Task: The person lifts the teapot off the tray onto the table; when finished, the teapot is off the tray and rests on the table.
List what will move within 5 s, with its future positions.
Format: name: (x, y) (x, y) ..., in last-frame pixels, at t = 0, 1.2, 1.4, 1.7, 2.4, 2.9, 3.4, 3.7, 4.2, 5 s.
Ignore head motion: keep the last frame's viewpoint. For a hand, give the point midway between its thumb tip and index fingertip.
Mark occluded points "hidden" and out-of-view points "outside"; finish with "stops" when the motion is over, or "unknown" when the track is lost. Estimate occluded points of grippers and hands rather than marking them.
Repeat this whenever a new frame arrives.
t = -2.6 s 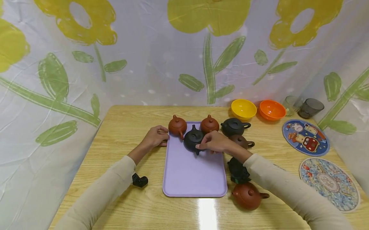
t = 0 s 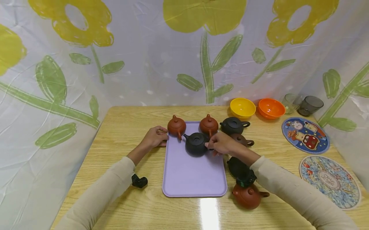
black clay teapot: (197, 144) (211, 139) (216, 139) (224, 137) (241, 129) (252, 126) (258, 128) (260, 129) (262, 132) (260, 134)
right hand: (203, 147) (221, 142) (226, 142) (234, 139) (252, 131) (261, 126) (266, 125) (268, 125) (268, 128) (266, 129)

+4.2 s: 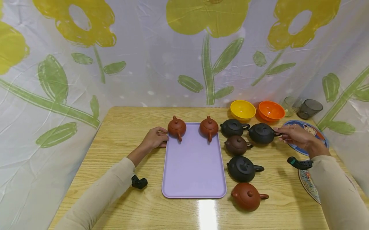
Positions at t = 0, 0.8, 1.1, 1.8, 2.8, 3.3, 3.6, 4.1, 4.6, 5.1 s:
right hand: (268, 130) (266, 131) (265, 131) (269, 124) (228, 121) (200, 125) (188, 127) (178, 132) (175, 135) (173, 136)

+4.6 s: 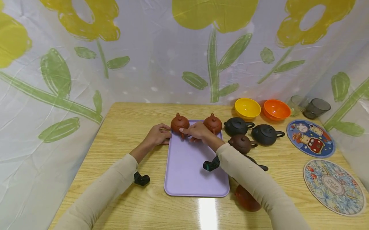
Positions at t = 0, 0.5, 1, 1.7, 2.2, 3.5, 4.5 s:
red-brown clay teapot: (180, 125) (180, 125) (180, 124) (182, 122) (185, 124) (208, 140) (249, 154)
right hand: (178, 133) (176, 133) (179, 131) (184, 129) (190, 131) (219, 147) (262, 157)

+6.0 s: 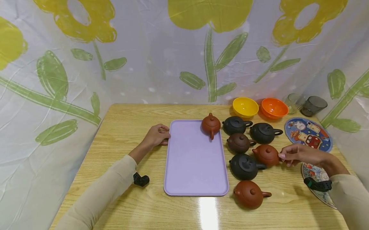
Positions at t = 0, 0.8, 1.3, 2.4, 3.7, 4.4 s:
right hand: (276, 158) (277, 151) (258, 138) (209, 119) (208, 133) (207, 134)

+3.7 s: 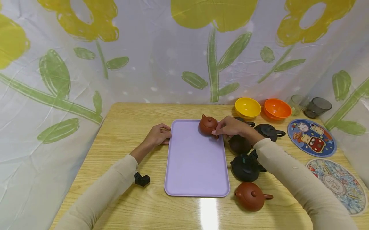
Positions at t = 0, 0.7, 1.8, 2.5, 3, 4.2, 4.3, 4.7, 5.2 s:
red-brown clay teapot: (208, 126) (207, 125) (207, 125) (207, 123) (207, 124) (221, 137) (223, 139) (232, 147) (249, 162)
right hand: (210, 134) (208, 134) (208, 129) (210, 127) (212, 127) (228, 140) (232, 143) (242, 150) (261, 164)

